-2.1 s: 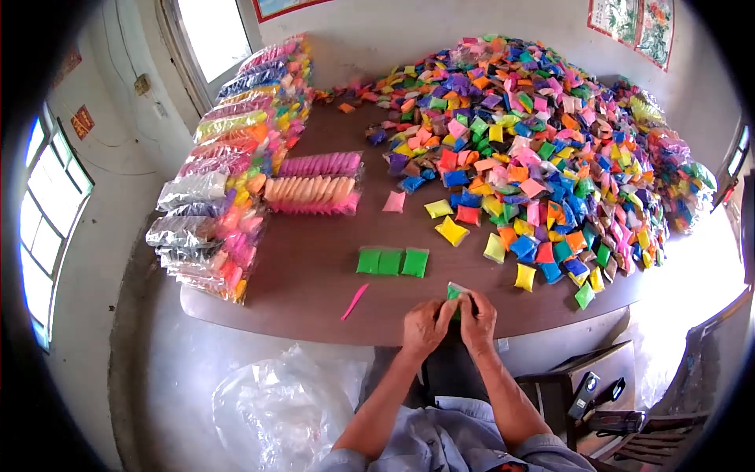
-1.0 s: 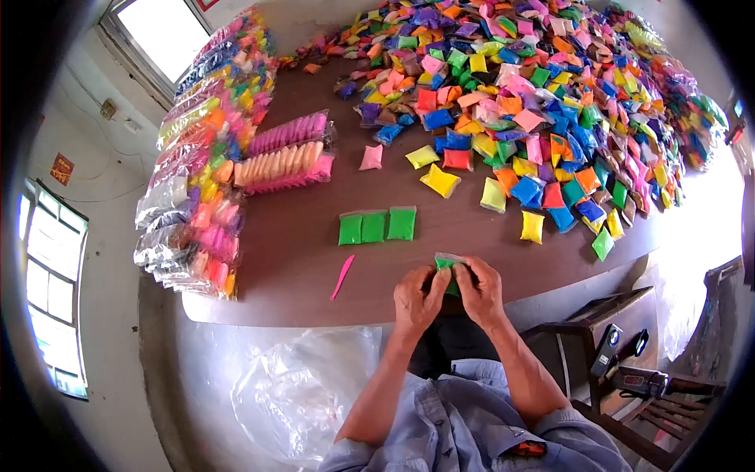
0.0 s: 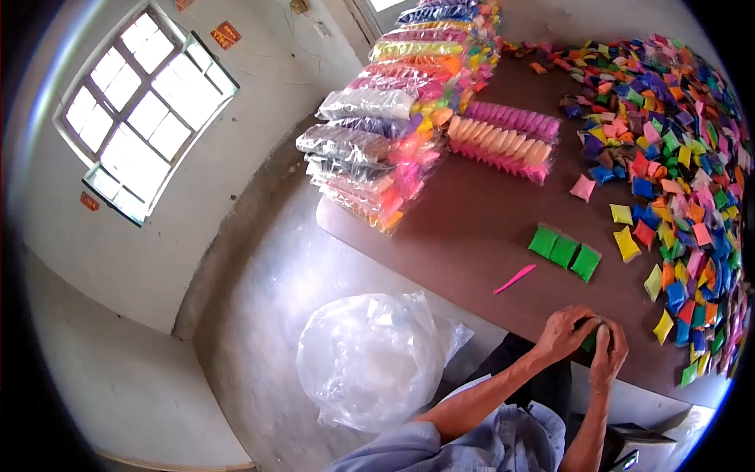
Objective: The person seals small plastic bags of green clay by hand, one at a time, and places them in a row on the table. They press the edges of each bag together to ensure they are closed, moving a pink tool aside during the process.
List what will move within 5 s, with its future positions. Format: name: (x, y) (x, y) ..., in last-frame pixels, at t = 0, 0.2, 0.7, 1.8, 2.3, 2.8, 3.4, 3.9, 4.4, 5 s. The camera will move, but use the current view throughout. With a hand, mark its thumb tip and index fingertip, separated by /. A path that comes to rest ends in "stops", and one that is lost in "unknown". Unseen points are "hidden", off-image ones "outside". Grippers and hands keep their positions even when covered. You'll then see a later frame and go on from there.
small bag of green clay: (592, 335) (595, 334) (596, 333) (604, 321) (610, 319) (607, 322) (596, 328) (594, 331) (599, 327) (605, 321)
right hand: (607, 328)/(602, 322) (607, 328)/(603, 323) (612, 326)/(611, 319) (614, 322)/(613, 312) (619, 325)/(619, 315) (610, 328)/(611, 319) (602, 330)/(603, 321) (605, 330)/(607, 323) (608, 330)/(611, 321) (614, 327)/(618, 319)

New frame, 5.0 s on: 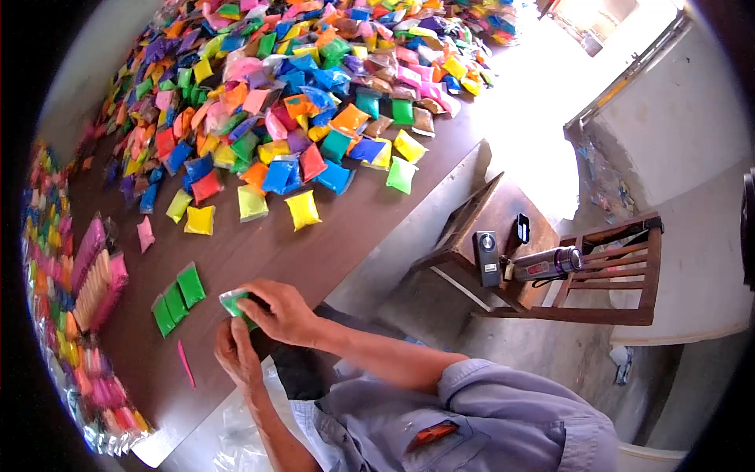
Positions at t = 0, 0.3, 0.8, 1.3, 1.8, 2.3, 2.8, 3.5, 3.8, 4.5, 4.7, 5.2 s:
small bag of green clay: (238, 307) (234, 305) (233, 301) (231, 309) (234, 318) (231, 319) (235, 318) (241, 324) (239, 325) (237, 322) (237, 317) (238, 315)
right hand: (244, 304)/(240, 293) (238, 308)/(239, 295) (240, 303)/(241, 286) (240, 310)/(236, 292) (241, 314)/(236, 304) (246, 296)/(248, 299) (242, 320)/(244, 309) (243, 317)/(240, 308) (237, 321)/(235, 309) (239, 319)/(240, 306) (241, 315)/(242, 304) (241, 310)/(242, 303)

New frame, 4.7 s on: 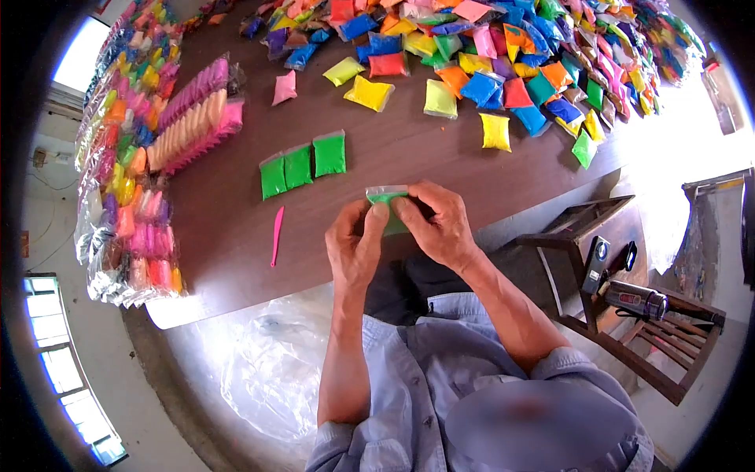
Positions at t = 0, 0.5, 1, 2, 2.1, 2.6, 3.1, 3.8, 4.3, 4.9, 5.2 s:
small bag of green clay: (388, 206) (390, 205) (377, 203) (389, 186) (389, 186) (384, 190) (383, 198) (382, 204) (386, 208) (389, 214) (392, 215)
right hand: (397, 206)/(400, 195) (400, 200)/(400, 194) (407, 190)/(403, 190) (402, 196)/(403, 183) (402, 196)/(403, 183) (401, 202)/(399, 187) (399, 204)/(400, 192) stops

